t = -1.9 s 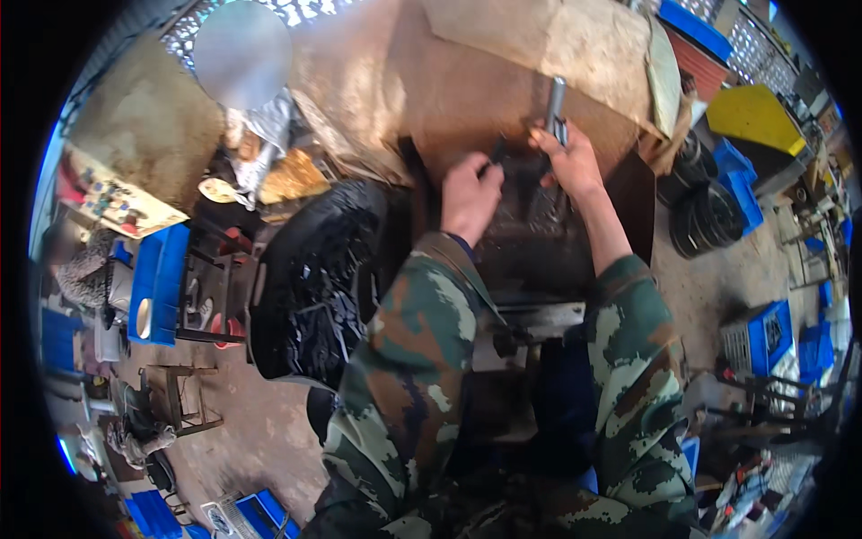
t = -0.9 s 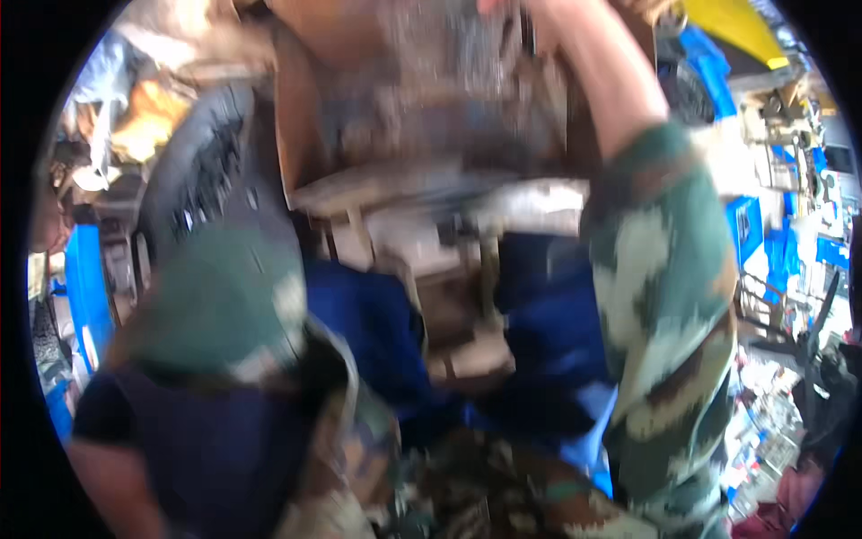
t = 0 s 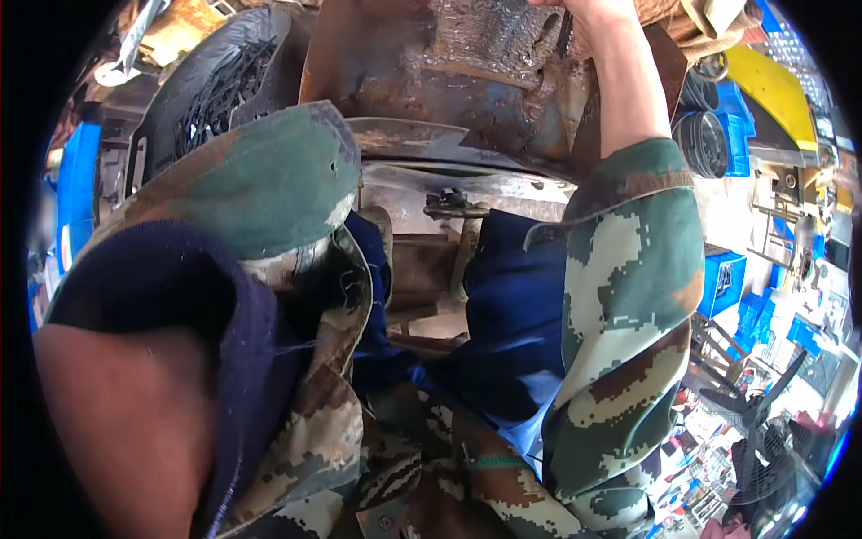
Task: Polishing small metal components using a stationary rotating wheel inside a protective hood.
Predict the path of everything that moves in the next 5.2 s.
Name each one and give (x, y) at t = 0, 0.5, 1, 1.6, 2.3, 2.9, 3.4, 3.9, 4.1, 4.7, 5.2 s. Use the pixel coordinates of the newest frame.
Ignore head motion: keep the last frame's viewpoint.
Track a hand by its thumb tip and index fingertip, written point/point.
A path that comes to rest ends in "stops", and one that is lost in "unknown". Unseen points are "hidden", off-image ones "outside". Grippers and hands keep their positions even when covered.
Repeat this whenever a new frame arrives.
hinged metal clamp fixture with rod handle: (505, 34) (489, 42) (494, 10) (499, 4) (481, 114) stops
bunch of thin dark metal pieces: (566, 32) (551, 36) (559, 1) outside (480, 188) (586, 91) (579, 91) (601, 115) (600, 124) (602, 112) (595, 61)
metal plier half: hidden hidden hidden hidden hidden (538, 22) (545, 43) (577, 58) (582, 63) hidden hidden
metal plier half: hidden hidden hidden outside (440, 32) (491, 3) (447, 16) (453, 35) (446, 42) (459, 52) (450, 48)
right hand: outside outside outside outside (505, 200)/(471, 177) (566, 34)/(555, 28) (570, 31)/(557, 27) (620, 49)/(595, 48) (630, 55)/(605, 52) (571, 81)/(567, 97) (507, 215)/(471, 181)

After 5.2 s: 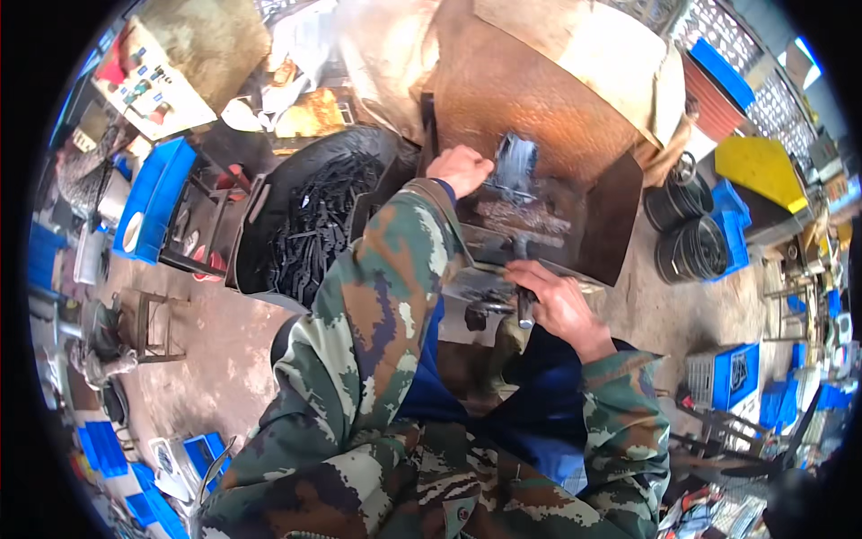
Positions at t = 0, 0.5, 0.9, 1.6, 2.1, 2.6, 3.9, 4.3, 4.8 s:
hinged metal clamp fixture with rod handle: (521, 233) (530, 193) (540, 168) (524, 166) stops
bunch of thin dark metal pieces: (586, 196) (578, 164) (582, 116) (573, 131) (576, 133) (578, 136) (572, 139) stops
metal plier half: (501, 190) hidden hidden (480, 129) stops
handful of dark plier halves: hidden hidden hidden hidden hidden hidden (252, 225) (250, 211) (278, 219)
left hand: (487, 164)/(476, 169) (506, 138)/(502, 135) (514, 133)/(510, 132) (286, 204)/(284, 201) (285, 235)/(269, 227) (282, 233)/(265, 229) (269, 237)/(258, 240) (262, 222)/(263, 218) (272, 232)/(278, 222)
right hand: (535, 302)/(513, 277) (546, 153)/(553, 149) (553, 107)/(559, 110) (550, 106)/(553, 108) stops

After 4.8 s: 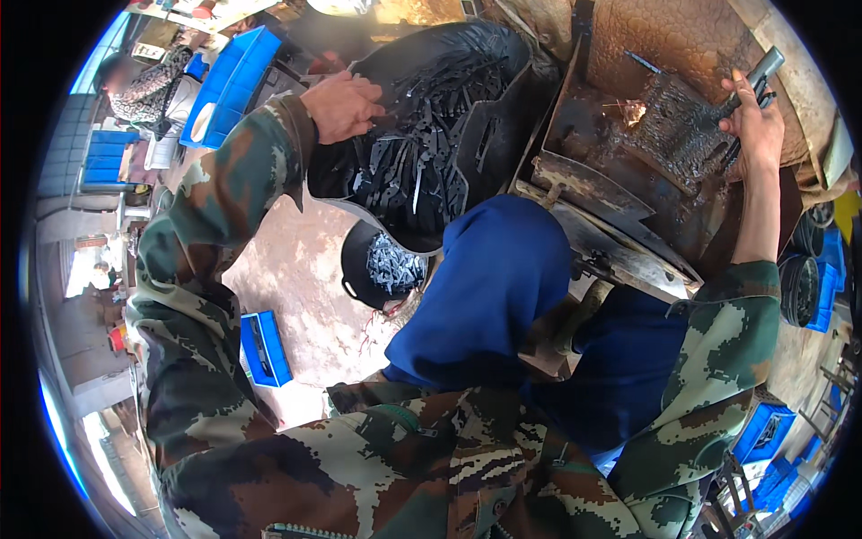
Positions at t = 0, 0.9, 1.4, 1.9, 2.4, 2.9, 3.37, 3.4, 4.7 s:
hinged metal clamp fixture with rod handle: (694, 129) (696, 130) (695, 133) (695, 134) (695, 130) (694, 127) (694, 129) (695, 129) (718, 172)
metal plier half: hidden hidden hidden hidden hidden hidden (411, 156) (412, 156) (749, 106)
left hand: (365, 126)/(375, 114) (425, 156)/(459, 140) (363, 156)/(358, 129) (370, 143)/(354, 136) (345, 145)/(341, 152) (399, 173)/(399, 163) (417, 168)/(418, 152) (416, 166)/(418, 149) (738, 116)/(734, 106)
right hand: (736, 78)/(737, 76) (738, 77)/(736, 81) (738, 79)/(735, 81) (737, 80)/(737, 81) (736, 75)/(735, 78) (736, 75)/(736, 79) (737, 75)/(736, 79) (738, 75)/(736, 79) (746, 88)/(744, 92)

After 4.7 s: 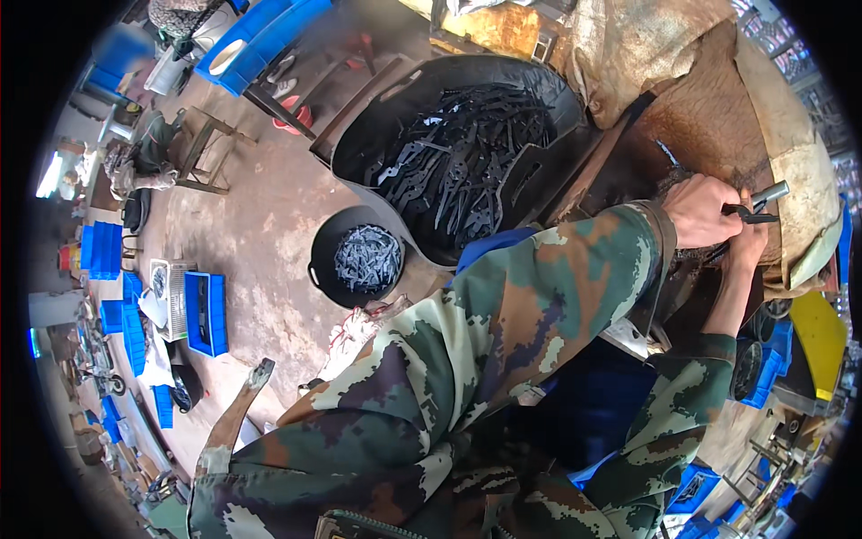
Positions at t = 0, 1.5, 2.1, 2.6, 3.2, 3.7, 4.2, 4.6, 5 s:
hinged metal clamp fixture with rod handle: (698, 253) (650, 282) (650, 282) (650, 282) (650, 282) (655, 276) (684, 263) (696, 229) (698, 223)
bunch of thin dark metal pieces: hidden (694, 322) (707, 305) (703, 316) (705, 343) (634, 336) (732, 280) (748, 224) (748, 230)
metal plier half: (672, 159) (682, 215) (711, 257) (704, 275) hidden hidden hidden hidden hidden
metal plier half: (745, 213) (698, 214) (713, 224) (681, 244) (679, 245) (686, 167) stops
left hand: (736, 222)/(734, 212) (674, 211)/(667, 214) (688, 214)/(682, 218) (643, 219)/(651, 223) (657, 205)/(655, 200) (653, 190)/(642, 179) (709, 197)/(703, 190) (702, 187)/(699, 185) (629, 101)/(624, 102)
right hand: (745, 194)/(741, 196) (703, 288)/(700, 280) (733, 268)/(724, 266) (729, 284)/(716, 283) (725, 309)/(710, 323) (629, 345)/(634, 315) (730, 239)/(730, 240) (740, 192)/(740, 194) (738, 191)/(738, 194)

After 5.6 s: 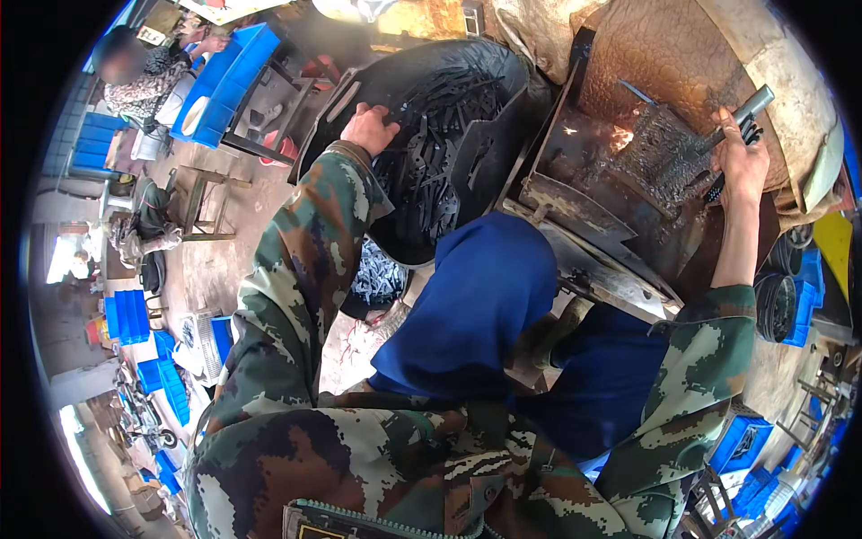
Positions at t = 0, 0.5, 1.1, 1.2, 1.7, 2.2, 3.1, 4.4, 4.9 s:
bunch of thin dark metal pieces: (733, 156) (731, 161) (730, 159) (729, 158) (727, 159) (724, 158) (724, 162) (722, 160) (720, 140)
left hand: (393, 126)/(383, 110) (383, 127)/(377, 116) (385, 137)/(376, 140) (385, 137)/(376, 138) (381, 143)/(373, 140) (381, 137)/(378, 133) (378, 132)/(369, 127) (388, 169)/(399, 177) (504, 39)/(543, 58)

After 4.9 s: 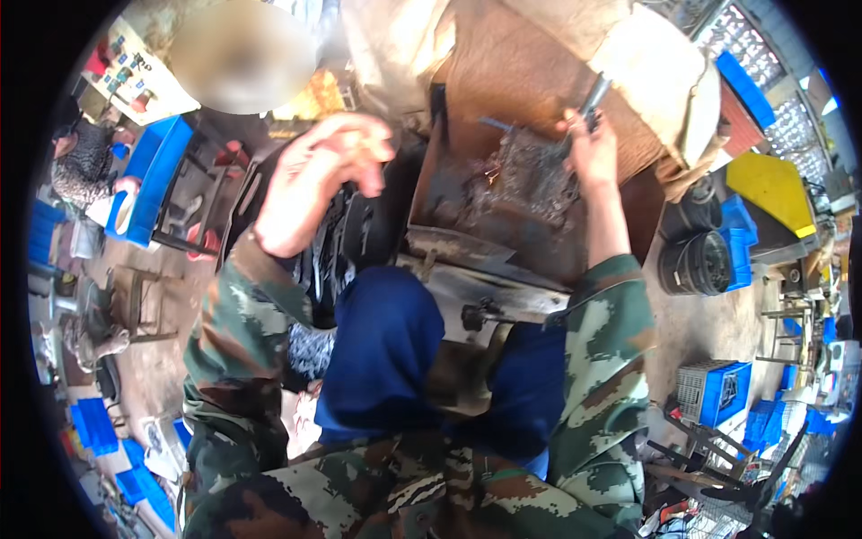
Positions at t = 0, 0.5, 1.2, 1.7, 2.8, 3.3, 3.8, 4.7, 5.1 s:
hinged metal clamp fixture with rod handle: (545, 164) (565, 191) (559, 168) (535, 206) (529, 249) (529, 249) (529, 249) (530, 249) (547, 220)
bunch of thin dark metal pieces: (582, 139) (588, 141) (595, 144) (579, 243) (595, 238) (593, 243) (598, 246) (536, 314) (568, 281)
metal plier half: (502, 127) (502, 127) (502, 127) (502, 127) (572, 174) (573, 199) (590, 208) hidden hidden
metal plier half: hidden (610, 90) (524, 94) (516, 108) (553, 164) (514, 168) (518, 199) (514, 194) hidden
left hand: (338, 133)/(378, 134) (583, 118)/(587, 93) (527, 113)/(537, 121) (520, 116)/(526, 116) (553, 178)/(554, 192) (508, 170)/(516, 173) (502, 198)/(513, 195) (506, 148)/(505, 146) (531, 132)/(529, 131)
right hand: (565, 110)/(570, 113) (584, 122)/(576, 116) (577, 120)/(583, 124) (541, 235)/(544, 222) (597, 192)/(587, 188) (598, 196)/(587, 200) (615, 201)/(599, 207) (540, 321)/(520, 298) (543, 260)/(551, 240)

